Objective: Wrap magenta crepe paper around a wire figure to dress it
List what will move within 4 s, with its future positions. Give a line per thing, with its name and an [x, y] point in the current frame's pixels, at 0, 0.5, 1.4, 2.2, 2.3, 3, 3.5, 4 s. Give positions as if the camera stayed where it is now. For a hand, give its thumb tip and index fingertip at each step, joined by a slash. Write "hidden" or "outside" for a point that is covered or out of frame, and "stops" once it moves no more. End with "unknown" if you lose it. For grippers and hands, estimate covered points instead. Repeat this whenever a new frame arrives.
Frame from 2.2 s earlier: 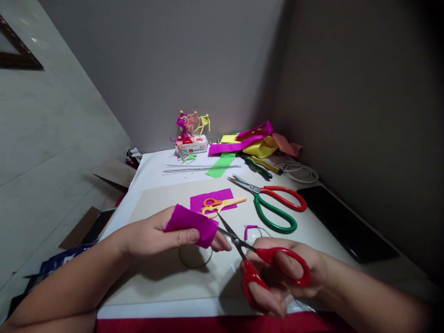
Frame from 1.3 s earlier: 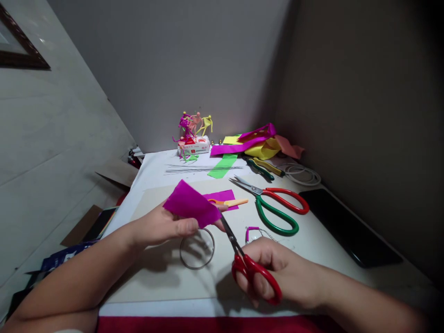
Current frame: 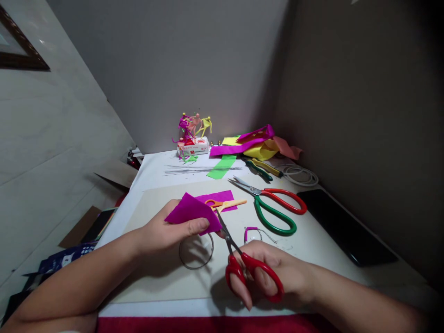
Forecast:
magenta crepe paper square: [194, 213] [193, 214] [197, 220] [197, 217] [198, 217] [202, 219] [201, 220] [202, 223]
left hand: [208, 221]/[219, 223] [209, 221]/[219, 233] [210, 234]/[222, 238] [208, 237]/[223, 227] [206, 235]/[223, 216] [209, 221]/[217, 226] [209, 222]/[223, 221] [211, 222]/[221, 227]
right hand: [263, 278]/[250, 307] [254, 281]/[248, 297] [261, 280]/[241, 308] [253, 279]/[249, 298] [254, 277]/[249, 297] [260, 274]/[244, 302] [251, 270]/[249, 301] [256, 274]/[247, 305]

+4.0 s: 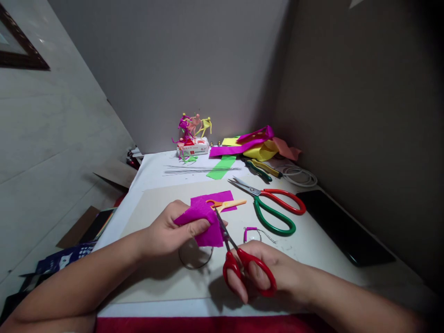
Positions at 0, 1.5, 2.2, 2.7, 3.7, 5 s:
small red-handled scissors: [239, 258] [242, 259] [249, 262] [244, 263] [241, 264] [242, 234]
magenta crepe paper square: [202, 223] [204, 225] [201, 223] [205, 229] [208, 240] [206, 223]
left hand: [211, 222]/[221, 227] [213, 230]/[225, 230] [209, 223]/[223, 225] [211, 236]/[235, 236] [216, 246]/[235, 249] [214, 222]/[222, 233]
right hand: [256, 273]/[247, 304] [260, 273]/[253, 302] [271, 280]/[254, 298] [266, 289]/[252, 308] [260, 295]/[248, 306] [240, 247]/[240, 265]

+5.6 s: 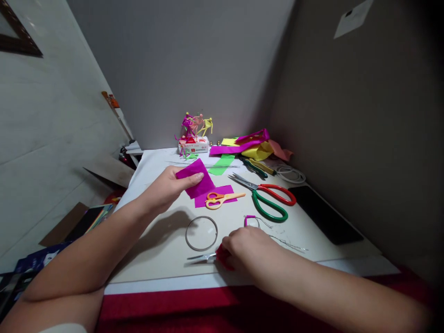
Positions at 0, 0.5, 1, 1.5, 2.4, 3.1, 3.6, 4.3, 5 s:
small red-handled scissors: [216, 257] [212, 239] [219, 216] stops
magenta crepe paper square: [196, 179] [197, 187] [197, 192] [207, 209] [228, 242] [231, 228] [218, 216] [202, 194] [196, 196]
larger thin white tape roll: [201, 233] [201, 233] [201, 233] [201, 233] [190, 231] [199, 228] stops
smaller thin white tape roll: hidden hidden hidden hidden hidden hidden hidden [272, 160] [211, 182]
left hand: [206, 177]/[207, 183] [210, 186]/[205, 190] [210, 191]/[201, 197] [217, 218]/[208, 224] [189, 246]/[187, 255] [221, 248]/[221, 217] [216, 216]/[200, 230] [200, 193]/[196, 201] [194, 195]/[187, 199]
right hand: [236, 259]/[233, 262] [226, 238]/[227, 240] [217, 201]/[216, 205] [212, 206]/[217, 204] [231, 231]/[226, 232] [236, 218]/[231, 221] [260, 169]/[257, 169] [267, 165]/[267, 166] [202, 188]/[208, 185]

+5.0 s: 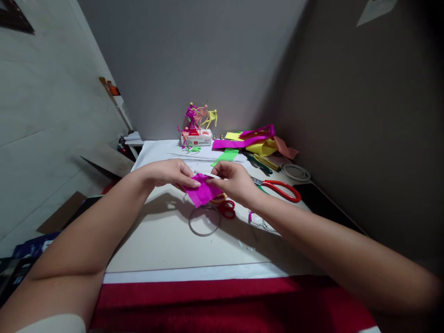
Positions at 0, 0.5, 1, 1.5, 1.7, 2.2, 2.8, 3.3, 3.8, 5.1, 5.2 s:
magenta crepe paper square: [202, 189] [172, 159] [171, 155] [196, 179] [200, 190] [219, 200] [234, 216] [240, 218] [243, 225] [240, 234] [240, 235]
magenta crepe paper square: [205, 191] [190, 192] [180, 206] [187, 203] stops
smaller thin white tape roll: [216, 176] [192, 183] [187, 196] [191, 194] stops
wire figure with magenta shoulders: [262, 225] [262, 225] [262, 225] [262, 225] [262, 225] [262, 225] [262, 225] [265, 222] [256, 223] [243, 222] [242, 223]
left hand: [200, 187]/[193, 191] [172, 155]/[172, 160] [172, 151]/[173, 156] [198, 172]/[189, 183] [202, 188]/[190, 196] [220, 211]/[211, 222] [236, 215]/[225, 229] [238, 218]/[236, 232] [244, 221]/[247, 254] [243, 234]/[254, 265] [244, 235]/[256, 268]
right hand: [208, 180]/[214, 178] [197, 184]/[192, 182] [187, 210]/[187, 204] [203, 178]/[202, 167] [207, 188]/[208, 179] [228, 198]/[227, 192] [251, 217]/[249, 219] [266, 221]/[264, 222] [259, 225]/[256, 226] [248, 223]/[244, 225] [249, 223]/[244, 226]

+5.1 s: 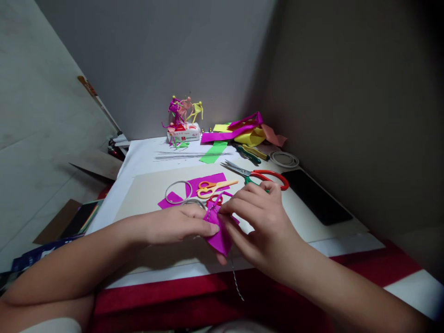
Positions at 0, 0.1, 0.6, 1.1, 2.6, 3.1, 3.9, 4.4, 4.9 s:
magenta crepe paper square: [219, 229] [219, 230] [218, 210] [224, 213] [217, 237] [216, 242] [213, 232] [214, 231] [216, 227]
larger thin white tape roll: [193, 209] [193, 209] hidden hidden [189, 220] [203, 237] [208, 225] [202, 216] [210, 219]
wire figure with magenta shoulders: [225, 216] [226, 217] [251, 202] [251, 216] stops
left hand: [221, 230]/[232, 260] [222, 230]/[234, 263] [219, 209]/[225, 241] [224, 214]/[226, 242] [177, 228]/[176, 233] [197, 255]/[194, 260] [196, 241]/[197, 247] [199, 236]/[201, 237] [203, 238]/[208, 237]
right hand: [226, 218]/[223, 220] [228, 218]/[224, 221] [251, 205]/[250, 208] [239, 206]/[232, 193] [226, 228]/[226, 232] [225, 236]/[223, 242] [234, 247]/[220, 243] [222, 246]/[216, 229] [218, 239]/[218, 223]

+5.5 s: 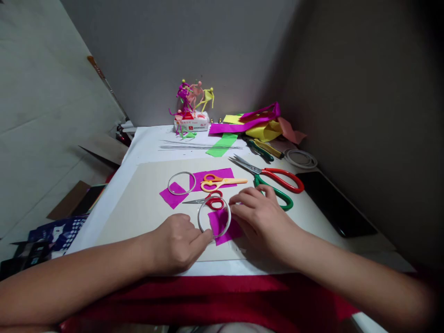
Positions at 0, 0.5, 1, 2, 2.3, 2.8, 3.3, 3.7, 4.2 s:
small red-handled scissors: [210, 201] [206, 200] [223, 229] [216, 236] stops
larger thin white tape roll: [214, 217] [219, 227] [221, 229] [202, 212] [213, 206] [205, 207] [200, 216] [191, 211] [193, 209]
left hand: [204, 236]/[214, 235] [204, 251]/[215, 244] [199, 262]/[213, 249] [205, 234]/[200, 244] [205, 225]/[207, 234] [208, 226]/[212, 230] [203, 233]/[191, 250] [199, 221]/[189, 236] [201, 221]/[191, 235]
right hand: [236, 215]/[229, 217] [211, 200]/[213, 201] [230, 228]/[237, 229] [218, 218]/[206, 217] [219, 221]/[208, 205] [223, 223]/[214, 224] [220, 217]/[219, 223] [222, 209]/[223, 215] [220, 211]/[219, 215]

